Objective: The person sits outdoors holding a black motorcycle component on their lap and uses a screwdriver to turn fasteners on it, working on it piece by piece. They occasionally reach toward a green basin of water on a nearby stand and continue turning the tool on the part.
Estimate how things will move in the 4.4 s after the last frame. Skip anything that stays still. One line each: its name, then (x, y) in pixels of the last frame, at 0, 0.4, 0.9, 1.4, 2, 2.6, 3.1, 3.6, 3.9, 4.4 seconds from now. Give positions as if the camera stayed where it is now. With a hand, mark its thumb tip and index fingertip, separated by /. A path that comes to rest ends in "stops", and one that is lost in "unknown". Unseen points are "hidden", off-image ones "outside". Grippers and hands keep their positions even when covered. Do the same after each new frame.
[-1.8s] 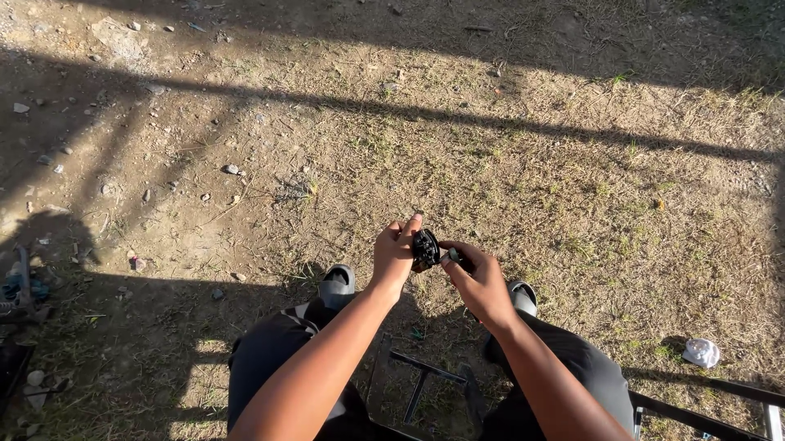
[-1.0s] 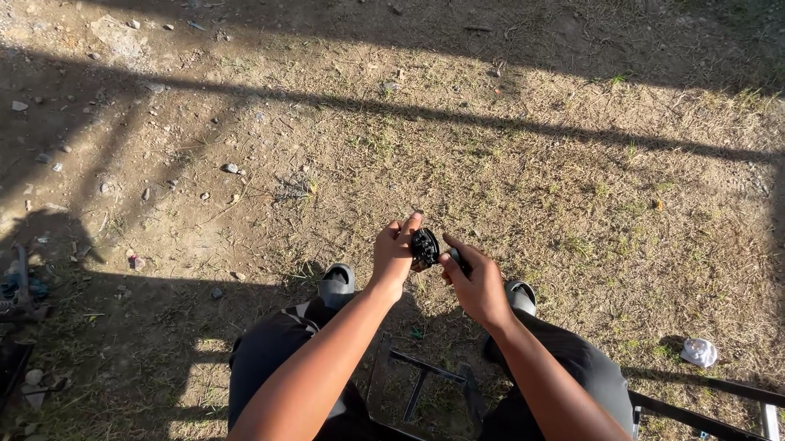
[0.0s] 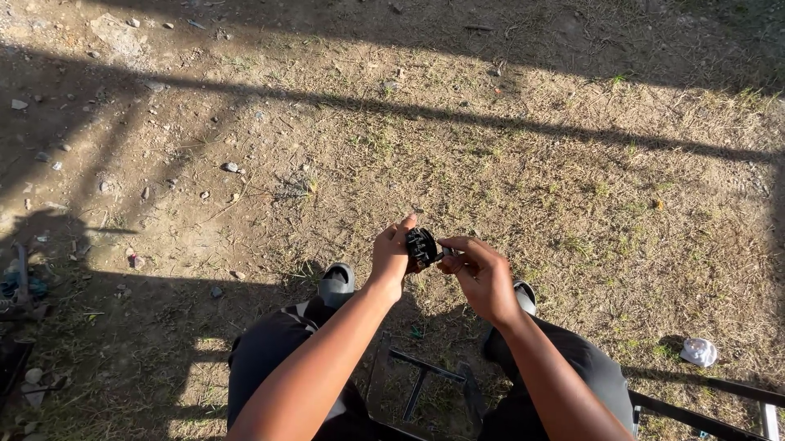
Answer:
ratchet driver with red-black handle: (453, 256) (449, 229) (431, 224) (442, 279) (462, 286) (452, 253) (460, 255) (429, 221) (426, 230) (467, 285)
left hand: (410, 217)/(408, 239) (414, 219)/(411, 243) (412, 229)/(423, 234) (408, 225)/(418, 235) (409, 218)/(419, 227) (415, 222)/(422, 235) (411, 222)/(419, 226) (415, 225)/(420, 239) (412, 227)/(420, 239) (409, 220)/(414, 233)
right hand: (449, 261)/(441, 243) (449, 258)/(443, 248) (448, 266)/(446, 227) (460, 273)/(435, 266) (466, 283)/(449, 259) (451, 258)/(442, 225) (447, 263)/(441, 245) (447, 259)/(445, 248) (453, 266)/(441, 244) (466, 270)/(447, 265)

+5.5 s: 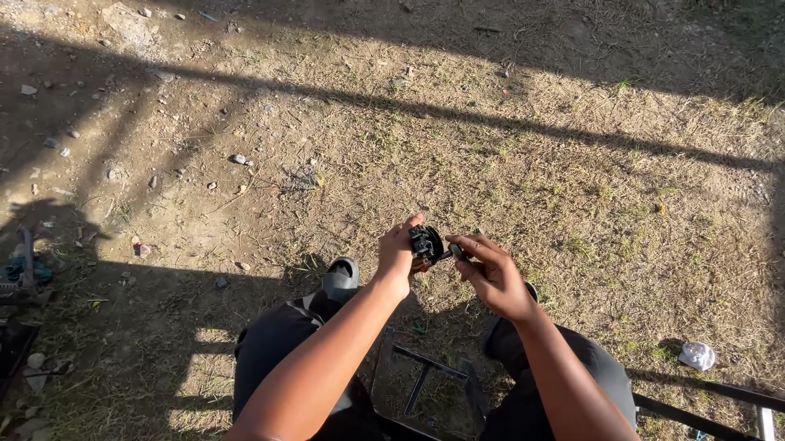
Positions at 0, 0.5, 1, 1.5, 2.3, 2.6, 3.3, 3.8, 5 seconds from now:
black motorcycle component: (426, 245) (438, 241) (443, 235) (444, 235) (448, 239) (453, 253) (453, 255) (452, 256) (442, 253)
ratchet driver with red-black handle: (460, 254) (483, 270) (486, 273) (486, 254) (497, 268) (490, 269) (492, 267) (492, 267) (482, 274)
left hand: (418, 216)/(417, 233) (421, 224)/(433, 226) (452, 257)/(447, 224) (450, 235)/(447, 237) (462, 258)/(447, 245) (472, 269)/(455, 241) (456, 253)/(456, 240) (443, 253)/(451, 242) (421, 241)/(445, 237)
right hand: (457, 265)/(447, 239) (468, 243)/(465, 239) (471, 242)/(464, 237) (465, 247)/(463, 235) (497, 241)/(484, 223) (483, 248)/(474, 222) (487, 243)/(478, 223) (490, 244)/(481, 222) (481, 246)/(471, 227)

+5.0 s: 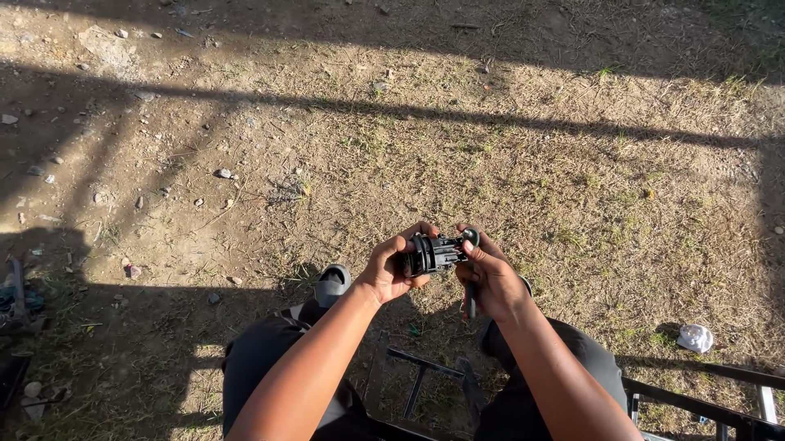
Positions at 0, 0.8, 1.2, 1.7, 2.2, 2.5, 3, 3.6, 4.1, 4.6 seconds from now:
left hand: (406, 243)/(431, 237) (408, 237)/(429, 236) (413, 228)/(432, 242) (414, 220)/(426, 239) (419, 233)/(423, 240) (418, 232)/(422, 237) (419, 236)/(423, 233) (421, 237)/(424, 234) (440, 244)/(438, 238) (444, 250)/(433, 239)
right hand: (468, 243)/(458, 226) (465, 244)/(468, 227) (462, 249)/(464, 234) (462, 245)/(465, 233) (460, 248)/(464, 233) (463, 245)/(466, 231) stops

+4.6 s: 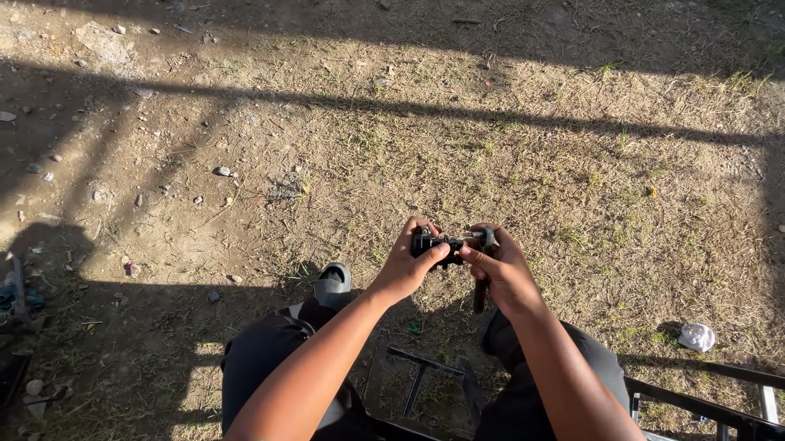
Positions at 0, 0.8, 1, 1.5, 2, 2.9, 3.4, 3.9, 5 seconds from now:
ratchet driver with red-black handle: (483, 269) (470, 253) (470, 254) (467, 257) (465, 259) (462, 259) (462, 255) (478, 247) (488, 262)
left hand: (445, 248)/(434, 237) (454, 264)/(441, 245) (453, 264)/(442, 246) (452, 263)/(442, 236) (440, 257)/(439, 238) (441, 253)/(446, 226) (440, 255)/(447, 241) (455, 252)/(448, 228) (461, 271)/(445, 233)
right hand: (465, 252)/(472, 231) (455, 260)/(455, 230) (454, 260)/(455, 231) (451, 267)/(449, 240) (448, 265)/(445, 239) (444, 266)/(446, 235) (450, 262)/(453, 241) (468, 256)/(467, 232) (472, 246)/(467, 236)

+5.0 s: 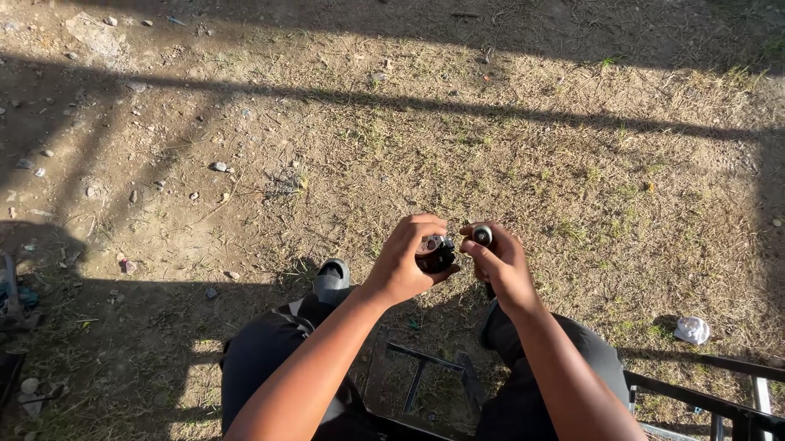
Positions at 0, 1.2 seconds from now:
left hand: (459, 269)/(442, 231) (446, 258)/(448, 231)
right hand: (469, 244)/(465, 234) (453, 251)/(453, 250)

